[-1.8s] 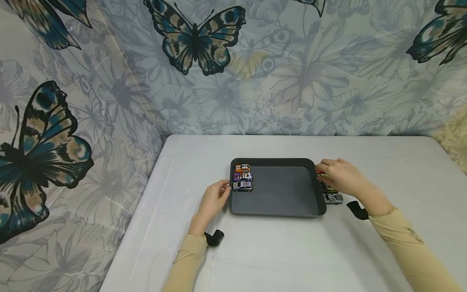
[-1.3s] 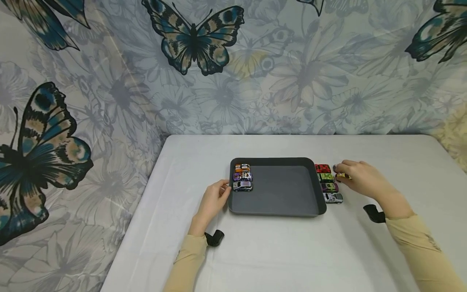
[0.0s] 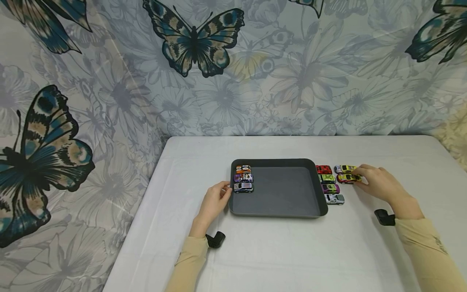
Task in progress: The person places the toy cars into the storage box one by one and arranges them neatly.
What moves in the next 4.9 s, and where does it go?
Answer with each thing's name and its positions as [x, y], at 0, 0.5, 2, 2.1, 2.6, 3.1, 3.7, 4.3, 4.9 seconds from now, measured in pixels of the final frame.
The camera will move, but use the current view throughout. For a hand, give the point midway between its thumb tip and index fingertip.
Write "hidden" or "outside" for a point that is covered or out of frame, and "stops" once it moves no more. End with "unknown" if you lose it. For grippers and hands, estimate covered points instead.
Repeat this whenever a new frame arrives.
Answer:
yellow toy car with black and red trim: [349, 178] [348, 178] [346, 171] [343, 170] [331, 169] [315, 170] [292, 176] [275, 183] [263, 188]
right hand: [362, 179] [360, 180] [357, 174] [355, 174] [344, 172] [326, 174] [305, 178] [287, 185] [275, 191]

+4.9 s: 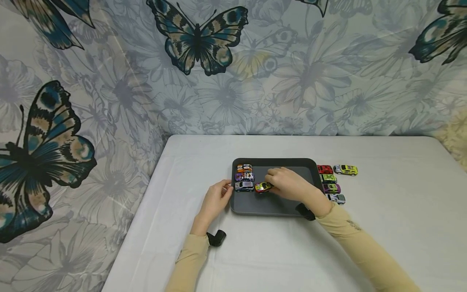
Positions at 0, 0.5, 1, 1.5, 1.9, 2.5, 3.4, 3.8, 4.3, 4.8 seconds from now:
yellow toy car with black and red trim: [264, 187] [253, 192] [246, 193] stops
right hand: [277, 191] [265, 195] [257, 195] [254, 195] [251, 195] [251, 197] [252, 197] [252, 193] [275, 178] [308, 171]

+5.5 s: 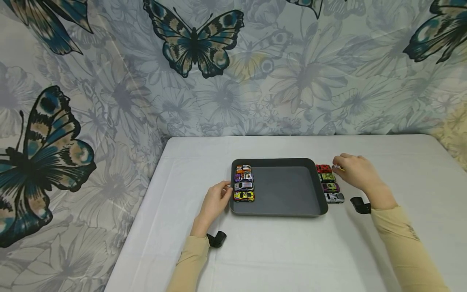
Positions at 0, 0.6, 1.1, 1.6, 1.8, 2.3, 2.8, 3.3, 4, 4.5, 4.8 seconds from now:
white and lime-yellow toy car: [344, 169] [344, 169] [343, 168] [343, 168] [344, 168] [344, 168] [346, 165] [338, 160] [315, 161] [292, 173] [279, 180]
right hand: [341, 169] [352, 169] [354, 169] [354, 169] [355, 169] [355, 170] [357, 166] [349, 162] [326, 162] [304, 173] [291, 180]

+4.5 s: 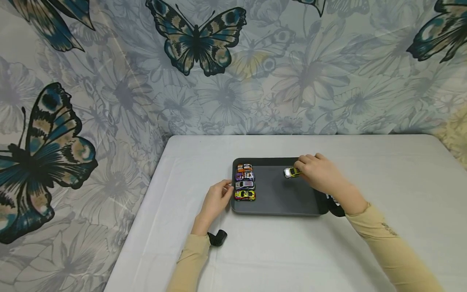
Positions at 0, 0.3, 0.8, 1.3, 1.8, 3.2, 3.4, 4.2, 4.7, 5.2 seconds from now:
white and lime-yellow toy car: [294, 172] [281, 179] [267, 191] [256, 200] [249, 204] [243, 204] stops
right hand: [306, 172] [293, 179] [278, 192] [267, 201] [260, 205] [254, 206] [254, 206] [274, 200] [298, 194] [325, 188]

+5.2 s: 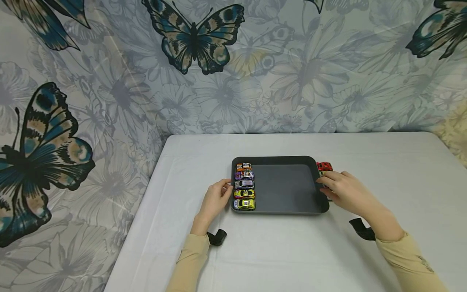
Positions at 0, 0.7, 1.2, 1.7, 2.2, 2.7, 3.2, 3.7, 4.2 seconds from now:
white and grey toy car: [335, 196] [335, 196] [335, 195] [335, 195] [336, 194] [337, 192] [336, 185] [324, 175] [307, 171]
right hand: [325, 187] [342, 194] [344, 196] [343, 197] [345, 197] [348, 194] [348, 187] [335, 178] [318, 174]

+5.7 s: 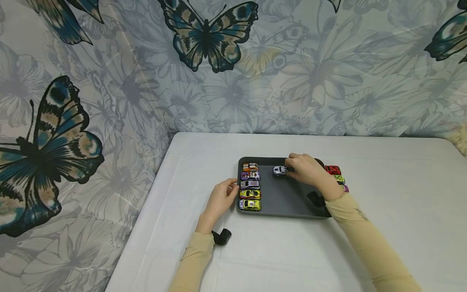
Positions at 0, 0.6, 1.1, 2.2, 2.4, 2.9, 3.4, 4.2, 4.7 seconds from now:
white and grey toy car: [283, 170] [276, 169] [273, 168] stops
right hand: [293, 172] [286, 170] [283, 169] [283, 168] [283, 168] [284, 167] [299, 166] [335, 177] [346, 186]

